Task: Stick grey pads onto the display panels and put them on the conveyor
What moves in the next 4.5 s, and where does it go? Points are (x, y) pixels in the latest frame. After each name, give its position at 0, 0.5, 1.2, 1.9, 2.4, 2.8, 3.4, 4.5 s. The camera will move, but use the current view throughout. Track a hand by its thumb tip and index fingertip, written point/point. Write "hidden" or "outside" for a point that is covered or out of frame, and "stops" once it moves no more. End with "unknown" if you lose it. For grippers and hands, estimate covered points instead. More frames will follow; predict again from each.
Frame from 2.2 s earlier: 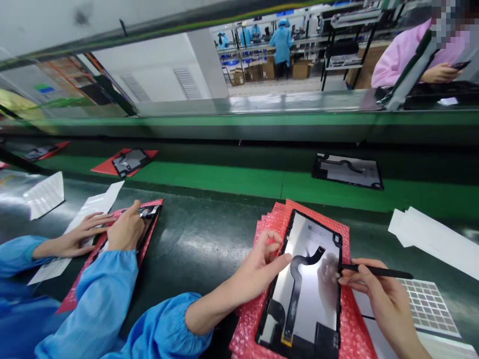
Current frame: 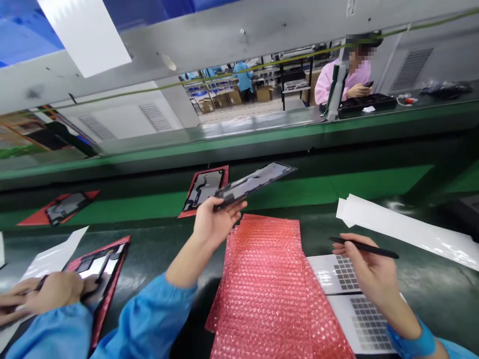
display panel with black flex cable: (253, 183) (261, 224) (273, 286) stops
black tweezers: (364, 246) (366, 246) (361, 251) (330, 246) (323, 258) (325, 259) (325, 259) (386, 293)
small grey pad: hidden hidden hidden (306, 260) (297, 269) (298, 270) (298, 270) hidden
right hand: (346, 242)/(340, 239) (350, 246)/(349, 248) (345, 253)/(350, 259) (321, 246)/(321, 251) (313, 257)/(313, 261) (313, 258)/(313, 262) (313, 257)/(314, 264) (364, 296)/(368, 301)

